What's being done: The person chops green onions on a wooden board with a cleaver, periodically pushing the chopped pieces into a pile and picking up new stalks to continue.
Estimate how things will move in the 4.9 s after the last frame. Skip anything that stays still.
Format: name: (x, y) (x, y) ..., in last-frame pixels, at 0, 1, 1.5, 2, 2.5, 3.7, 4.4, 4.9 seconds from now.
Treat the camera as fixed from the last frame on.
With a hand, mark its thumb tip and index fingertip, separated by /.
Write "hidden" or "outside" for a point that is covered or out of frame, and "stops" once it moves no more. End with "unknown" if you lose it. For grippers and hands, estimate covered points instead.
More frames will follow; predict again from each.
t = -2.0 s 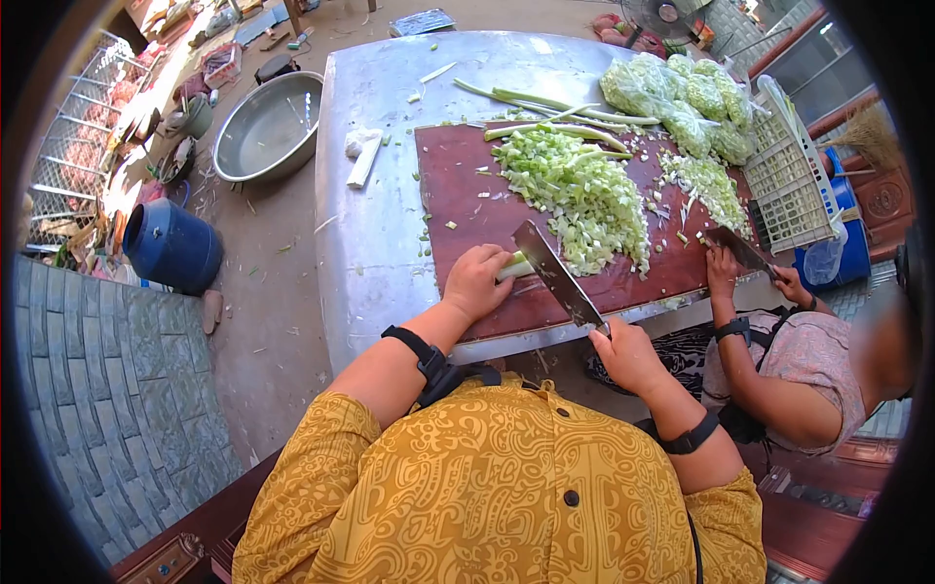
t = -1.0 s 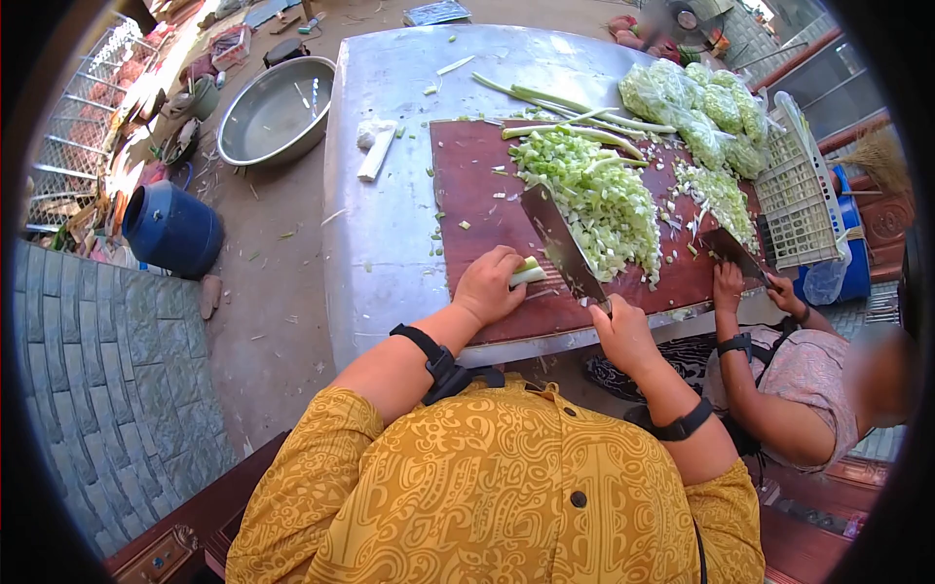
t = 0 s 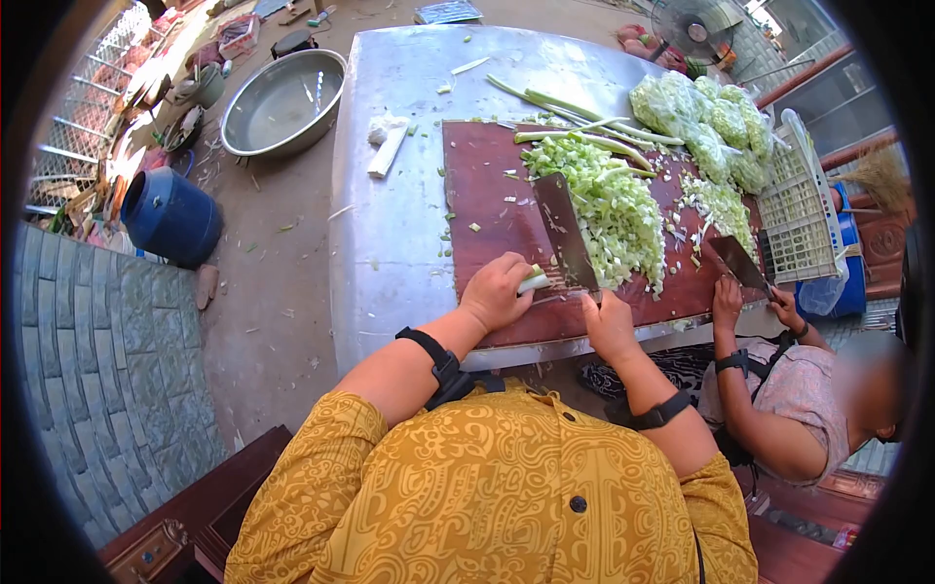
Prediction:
steel cleaver: (567, 237) (561, 240) (557, 278) (539, 237) (555, 275) (554, 268) (541, 238) (546, 269)
right hand: (582, 296)/(594, 302) (575, 296)/(588, 305) (586, 338)/(606, 344) (560, 296)/(574, 300) (584, 335)/(602, 340) (578, 330)/(594, 337) (554, 299)/(567, 307) (569, 332)/(586, 338)

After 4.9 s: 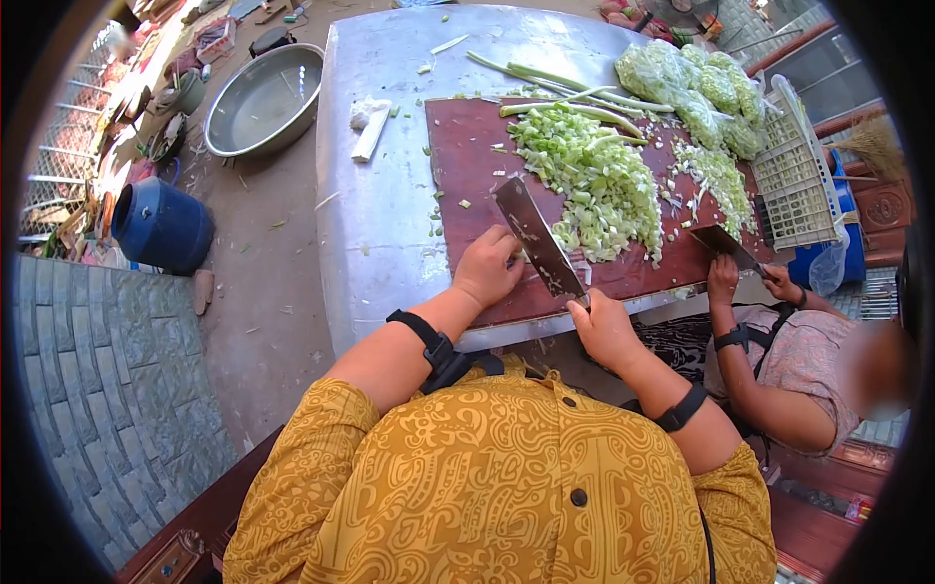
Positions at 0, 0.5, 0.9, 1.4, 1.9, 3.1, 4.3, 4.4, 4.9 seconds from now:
steel cleaver: (541, 241) (536, 240) (517, 222) (598, 196) (645, 291) (607, 240) (568, 270) (567, 268) (570, 276)
small green onion piece: hidden hidden hidden hidden (549, 227) (517, 245) (538, 254) stops
left hand: (519, 258)/(517, 250) (518, 259)/(519, 251) (520, 261)/(520, 255) (510, 258)/(515, 246) (549, 234)/(555, 218) (516, 250)/(517, 238) (531, 271)/(537, 265) (532, 266)/(536, 261) (530, 261)/(532, 256)
right hand: (569, 304)/(586, 310) (567, 300)/(586, 307) (549, 278)/(568, 282) (605, 263)/(603, 274) (645, 356)/(641, 367) (621, 297)/(625, 304) (593, 334)/(608, 338) (594, 332)/(608, 336) (595, 340)/(611, 343)

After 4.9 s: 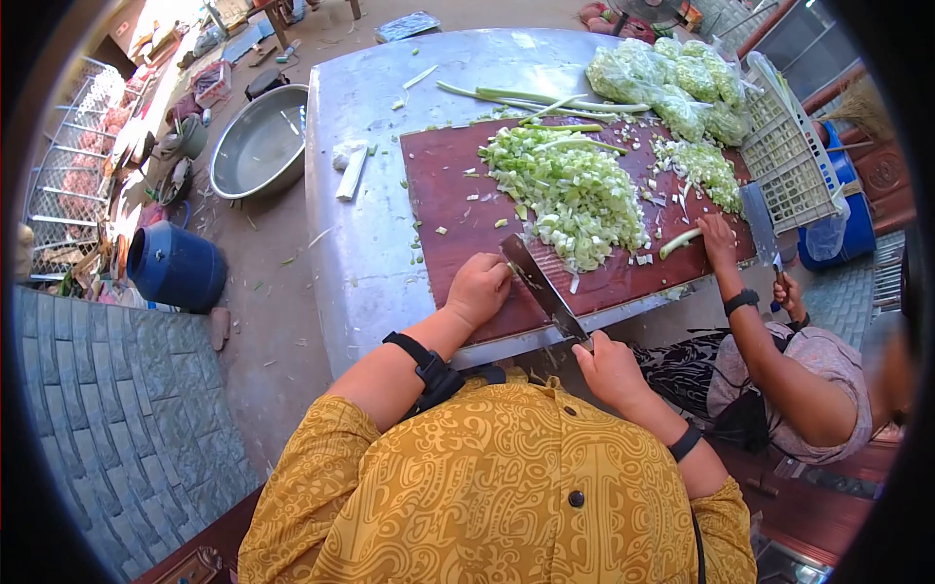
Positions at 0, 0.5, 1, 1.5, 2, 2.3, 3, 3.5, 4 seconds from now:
steel cleaver: (545, 289) (525, 261) (538, 253) (532, 276) (505, 244) (554, 217) (611, 251) (543, 288) (544, 298)
small green onion piece: (510, 267) (509, 268) (513, 270) (510, 272) (509, 272) (524, 246) hidden hidden hidden
small whitish onion stub: hidden hidden hidden hidden hidden hidden (538, 235) (496, 274) (497, 276)
left hand: (506, 278)/(507, 273) (506, 280)/(508, 275) (506, 279)/(505, 277) (507, 281)/(506, 277) (508, 286)/(508, 281) (519, 260)/(521, 257) (535, 241)/(529, 231) (492, 279)/(491, 264) (491, 282)/(488, 275)
right hand: (575, 350)/(594, 351) (556, 314)/(575, 320) (570, 313)/(589, 317) (565, 331)/(586, 335) (538, 294)/(558, 300) (571, 280)/(576, 284) (622, 319)/(623, 326) (575, 345)/(590, 347) (574, 355)/(590, 358)

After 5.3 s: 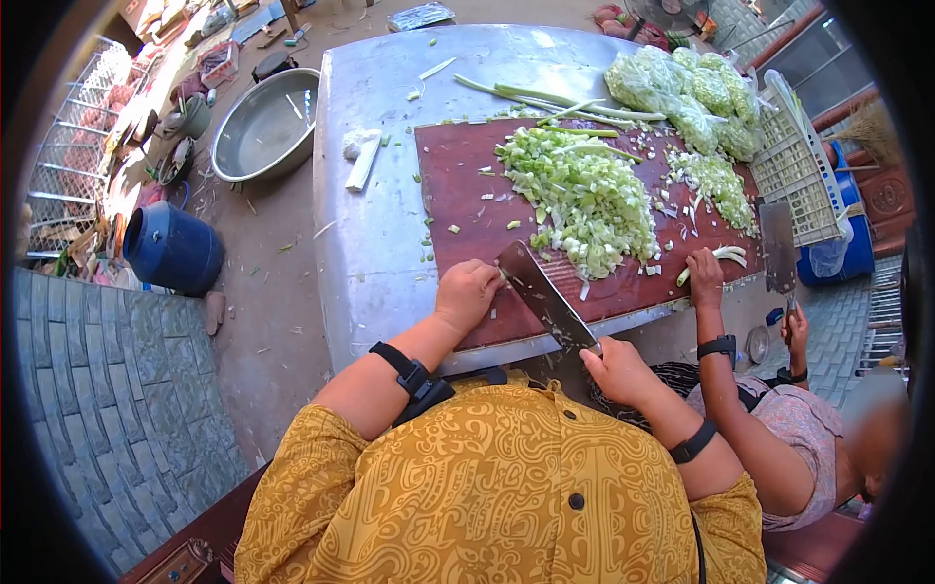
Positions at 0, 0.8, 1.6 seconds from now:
steel cleaver: (548, 299) (602, 231) (599, 312)
left hand: (501, 280)/(495, 276) (497, 316)/(498, 286) (517, 227)/(517, 212)
right hand: (581, 355)/(600, 358) (612, 296)/(608, 311) (623, 368)/(631, 370)

